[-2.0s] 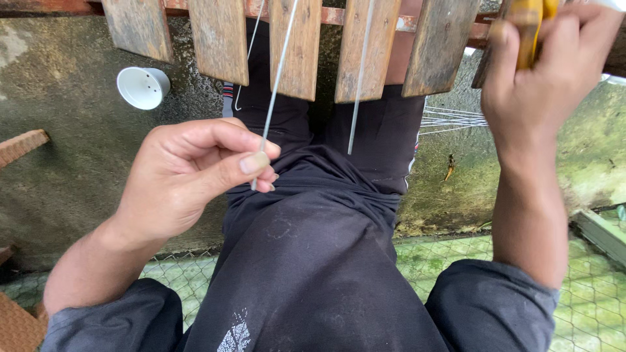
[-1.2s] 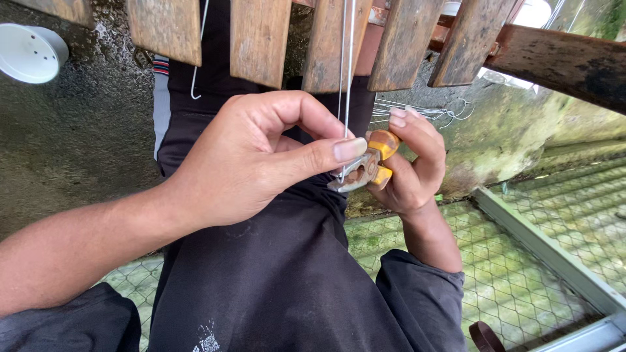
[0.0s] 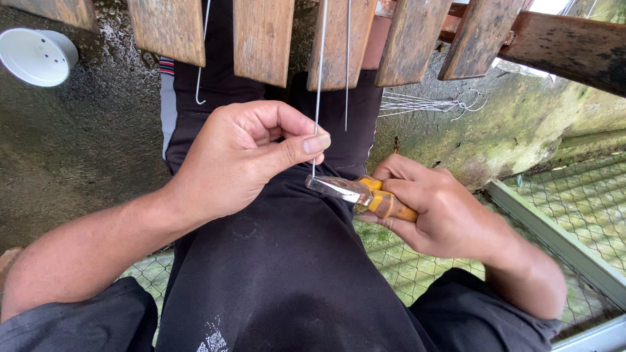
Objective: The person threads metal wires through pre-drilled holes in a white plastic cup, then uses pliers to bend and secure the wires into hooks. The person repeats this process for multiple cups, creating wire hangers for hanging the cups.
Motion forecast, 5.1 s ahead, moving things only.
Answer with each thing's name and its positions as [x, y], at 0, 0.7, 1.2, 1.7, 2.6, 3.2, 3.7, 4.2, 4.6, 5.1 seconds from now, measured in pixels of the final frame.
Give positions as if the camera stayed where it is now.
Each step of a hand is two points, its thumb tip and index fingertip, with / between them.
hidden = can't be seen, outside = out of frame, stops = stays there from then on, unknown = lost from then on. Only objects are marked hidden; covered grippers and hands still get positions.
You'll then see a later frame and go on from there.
metal wire: [319, 88] [320, 84] [318, 80] [311, 84] [302, 83] [299, 99] [299, 99] [300, 98] stops
yellow-handled pliers: [366, 198] [368, 182] [365, 182] [368, 181] [360, 166] stops
left hand: [317, 142]/[322, 142] [316, 145]/[321, 145] [313, 146]/[319, 145] [310, 141]/[314, 143] [297, 142]/[301, 140] stops
right hand: [370, 217]/[371, 201] [362, 206]/[376, 187] [362, 201]/[371, 182] [367, 203]/[369, 198] [366, 173]/[368, 161] [363, 182]/[361, 162] [364, 179]/[362, 159] [366, 180]/[367, 160] [374, 176]/[376, 160] [371, 173]/[376, 160]

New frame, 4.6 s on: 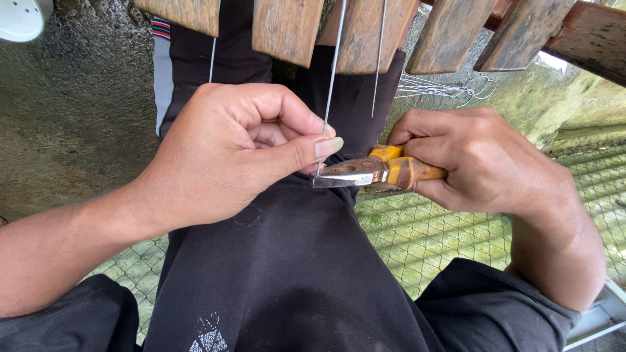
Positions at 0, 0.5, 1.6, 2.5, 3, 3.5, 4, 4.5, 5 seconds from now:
metal wire: [331, 88] [334, 87] [332, 91] [329, 87] [330, 86] [328, 84] [321, 80] [320, 74] [323, 54]
yellow-handled pliers: [383, 170] [382, 171] [382, 172] [381, 169] [380, 168] [374, 165] [375, 159] [375, 177] [367, 174]
left hand: [323, 144]/[325, 139] [325, 148]/[324, 142] [324, 147]/[323, 142] [320, 143]/[322, 138] [323, 144]/[323, 141] [325, 148]/[318, 144] [320, 143]/[319, 139] [309, 147]/[316, 137] [302, 144]/[310, 136]
right hand: [398, 180]/[401, 162] [395, 177]/[403, 163] [393, 183]/[393, 168] [395, 178]/[409, 169] [393, 171]/[403, 161] [380, 157]/[421, 160] [394, 132]/[417, 130] [389, 209]/[375, 206] [387, 201]/[384, 208]

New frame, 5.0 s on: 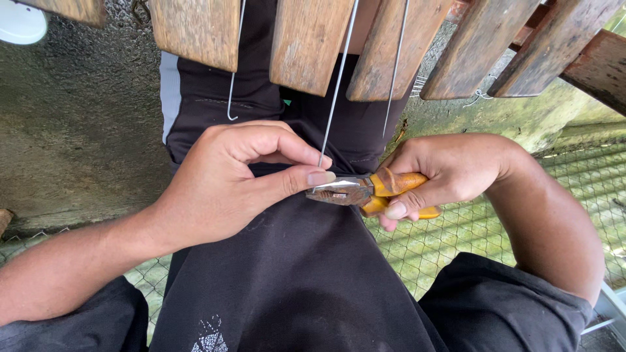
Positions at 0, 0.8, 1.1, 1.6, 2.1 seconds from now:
metal wire: [337, 88] [337, 92] [337, 91] [308, 101] [254, 125]
yellow-handled pliers: [374, 192] [362, 192] [367, 186] [384, 182] [503, 38]
left hand: [315, 174]/[322, 165] [313, 182]/[316, 178] [315, 176]/[317, 173] [292, 183]/[304, 169] [239, 214]/[253, 202]
right hand: [392, 220]/[388, 225] [377, 223]/[368, 216] [367, 215]/[380, 201] [388, 208]/[396, 200] [476, 73]/[510, 80]

